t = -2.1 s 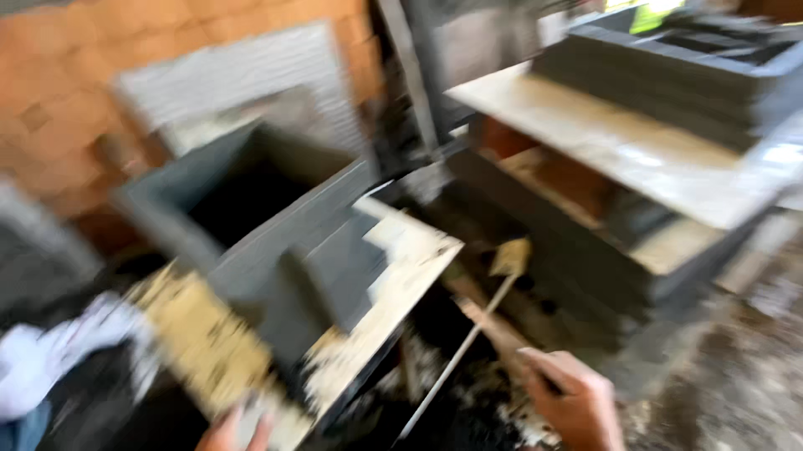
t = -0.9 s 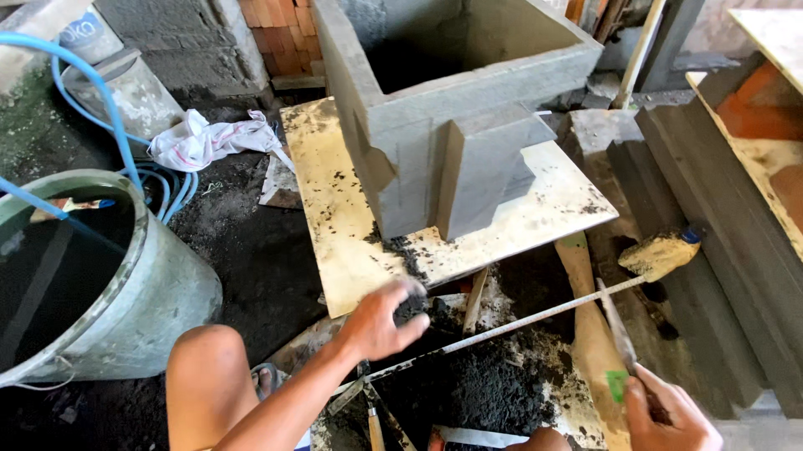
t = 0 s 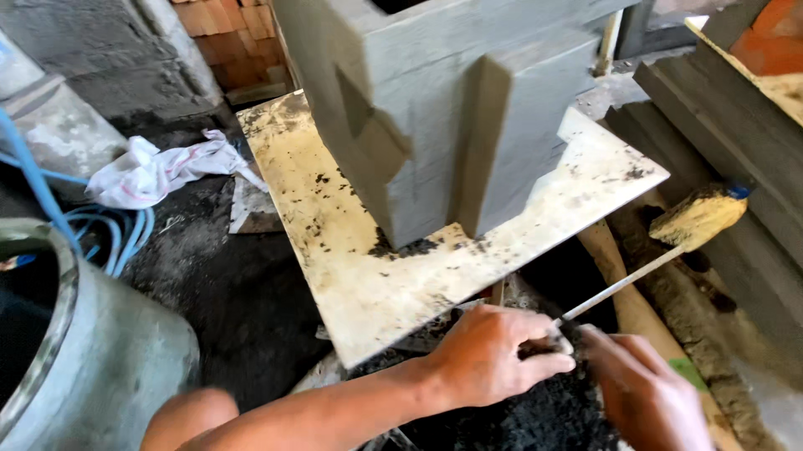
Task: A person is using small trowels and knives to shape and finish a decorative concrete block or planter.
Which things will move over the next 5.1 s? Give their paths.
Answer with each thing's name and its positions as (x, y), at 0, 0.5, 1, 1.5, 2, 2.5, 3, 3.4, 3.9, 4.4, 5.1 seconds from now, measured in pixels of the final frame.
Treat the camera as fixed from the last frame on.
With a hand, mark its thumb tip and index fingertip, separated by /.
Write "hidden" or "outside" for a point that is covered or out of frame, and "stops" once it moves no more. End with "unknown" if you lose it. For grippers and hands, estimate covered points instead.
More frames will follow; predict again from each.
long pointed carving knife: (567, 331) (535, 369) (369, 220) (388, 214) (381, 235) (399, 243) (393, 250) (399, 233) (387, 244) (379, 249) (376, 249)
left hand: (570, 361)/(545, 356) (356, 243)/(386, 251) (333, 241)/(346, 195) (343, 243)/(350, 195) (313, 193)/(314, 195) (329, 207)/(328, 202) (325, 203)/(323, 198) stops
right hand: (600, 364)/(588, 333) (527, 410)/(539, 375) (374, 253)/(378, 236) (389, 249)/(393, 229) (383, 264)/(388, 245) (410, 275)/(401, 249) (398, 282)/(397, 261) (405, 259)/(405, 239) (390, 274)/(393, 256) (384, 273)/(385, 261) (381, 271)/(383, 259)

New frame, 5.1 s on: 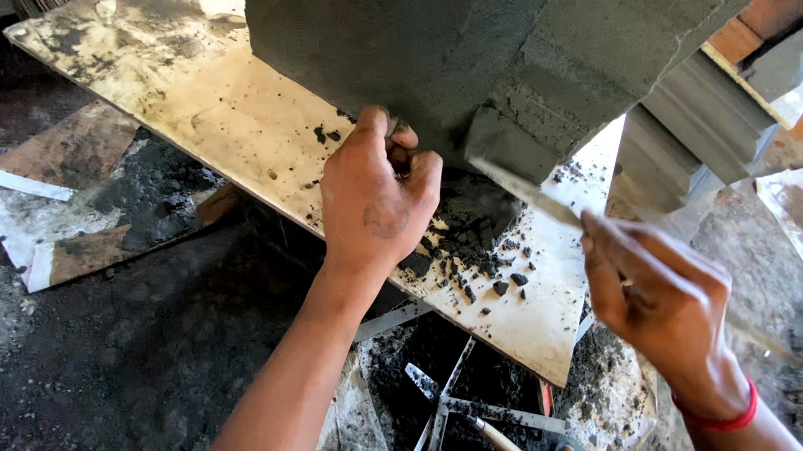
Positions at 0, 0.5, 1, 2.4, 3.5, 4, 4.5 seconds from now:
long pointed carving knife: (550, 205) (551, 196) (663, 175) (654, 130) (612, 149) (685, 147) (678, 142)
left hand: (419, 159)/(405, 152) (421, 160)/(407, 151) (426, 162)/(413, 159) (420, 165)/(409, 159) (426, 160)/(410, 157) (540, 199)/(586, 112) (543, 212)/(597, 115)
right hand: (593, 233)/(588, 216) (589, 233)/(590, 208) (684, 227)/(692, 195) (688, 176)/(700, 137) (657, 176)/(649, 161) (738, 207)/(751, 172) (724, 191)/(727, 173)

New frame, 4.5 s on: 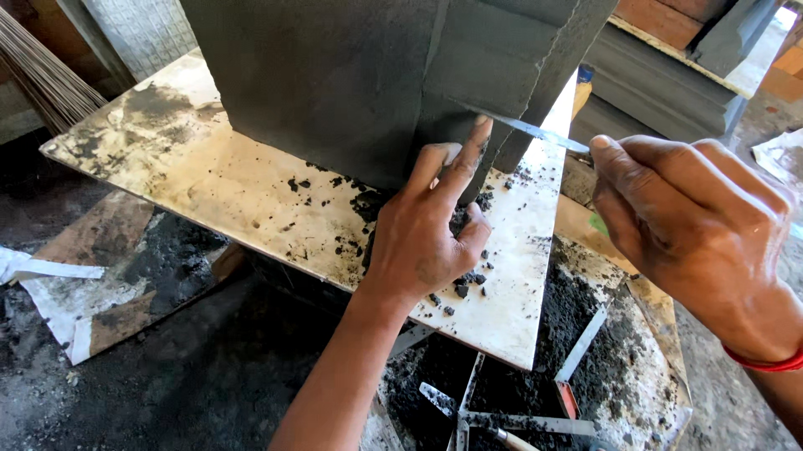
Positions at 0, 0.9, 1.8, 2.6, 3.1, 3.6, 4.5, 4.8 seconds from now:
long pointed carving knife: (552, 138) (550, 135) (538, 130) (541, 140) (528, 141) (529, 136) (521, 171) (504, 192)
left hand: (472, 212)/(481, 129) (474, 210)/(480, 135) (464, 197)/(452, 119) (350, 172)/(338, 140) (353, 167)/(336, 137) (350, 170)/(335, 143) stops
right hand: (596, 169)/(594, 155) (592, 167)/(587, 138) (571, 157)/(571, 138) (580, 159)/(579, 156) (556, 153)/(553, 156) (556, 157)/(559, 146) (561, 197)/(552, 185) (546, 217)/(533, 208)

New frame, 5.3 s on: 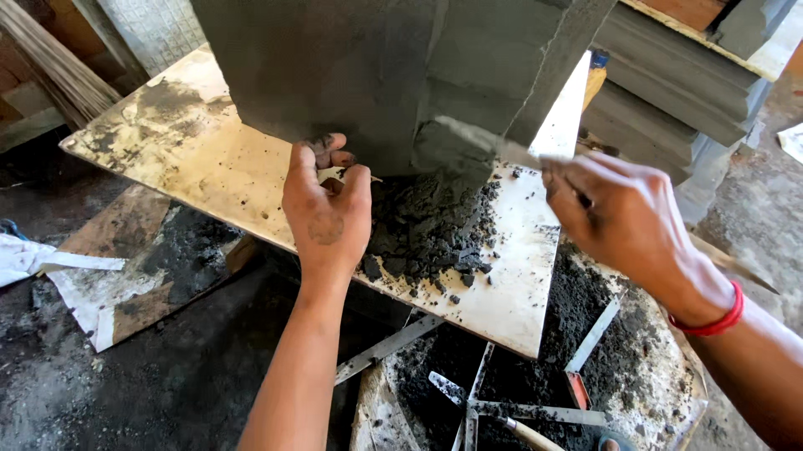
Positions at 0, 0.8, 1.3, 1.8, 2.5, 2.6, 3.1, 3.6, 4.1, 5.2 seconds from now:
long pointed carving knife: (512, 152) (521, 152) (508, 191) (507, 192) (648, 200) (647, 200) (666, 185) (675, 187) (697, 216) (535, 157)
left hand: (355, 171)/(346, 145) (356, 171)/(347, 147) (359, 173)/(349, 155) (415, 200)/(399, 193) (731, 341)/(658, 283) (692, 314)/(614, 258) (640, 272)/(535, 218) (748, 244)/(727, 248) (719, 203)/(700, 195) (490, 204)/(477, 138)
right hand: (555, 181)/(542, 179) (560, 176)/(555, 160) (538, 215)/(527, 195) (544, 220)/(541, 213) (697, 241)/(684, 211) (700, 239)/(684, 212) (709, 217)/(693, 191) (714, 216)/(685, 198) (754, 250)/(716, 217) (578, 191)/(581, 164)

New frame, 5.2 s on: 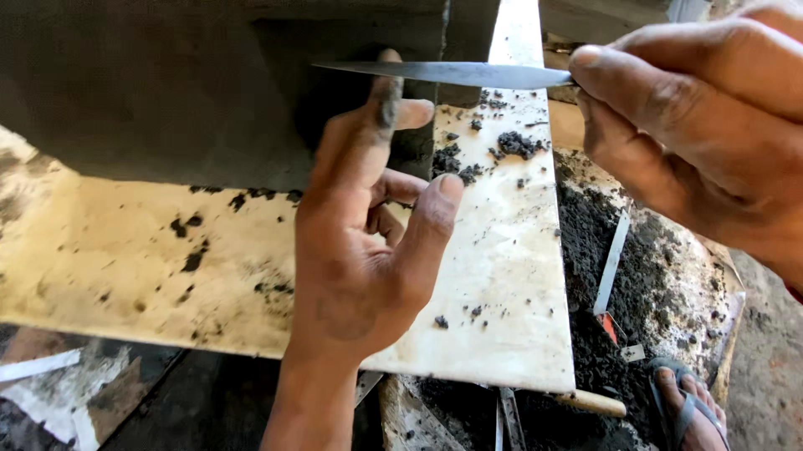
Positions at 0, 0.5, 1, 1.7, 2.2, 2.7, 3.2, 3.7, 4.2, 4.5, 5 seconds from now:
long pointed carving knife: (502, 75) (504, 58) (505, 42) (533, 22) (544, 18) (511, 45) (511, 33) (550, 17) (520, 38) (530, 32) (513, 56)
left hand: (451, 183)/(396, 74) (421, 158)/(378, 57) (416, 171)/(372, 64) (416, 193)/(330, 101) (418, 195)/(325, 108) (414, 192)/(328, 92) (410, 192)/(316, 90) (422, 192)/(322, 92) (422, 222)/(439, 137) (426, 224)/(453, 158) (436, 204)/(356, 87)

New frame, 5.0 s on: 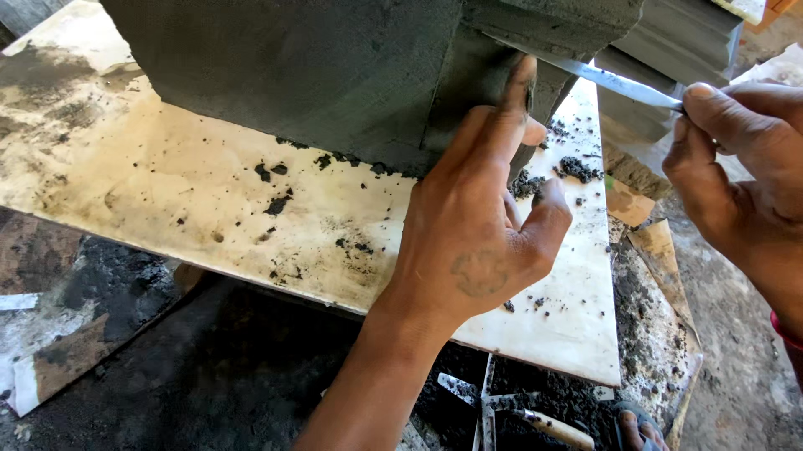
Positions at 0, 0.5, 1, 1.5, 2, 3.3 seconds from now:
long pointed carving knife: (621, 84) (606, 73) (615, 74) (609, 74) (636, 78) (619, 92)
left hand: (556, 186)/(523, 69) (564, 186)/(516, 66) (563, 187)/(514, 69) (565, 189)/(514, 65) (563, 194)/(550, 99) (592, 217)/(587, 185)
right hand: (687, 134)/(703, 89) (668, 116)/(681, 78) (680, 113)/(695, 80) (666, 123)/(684, 79) (694, 126)/(709, 91) (680, 123)/(679, 91)

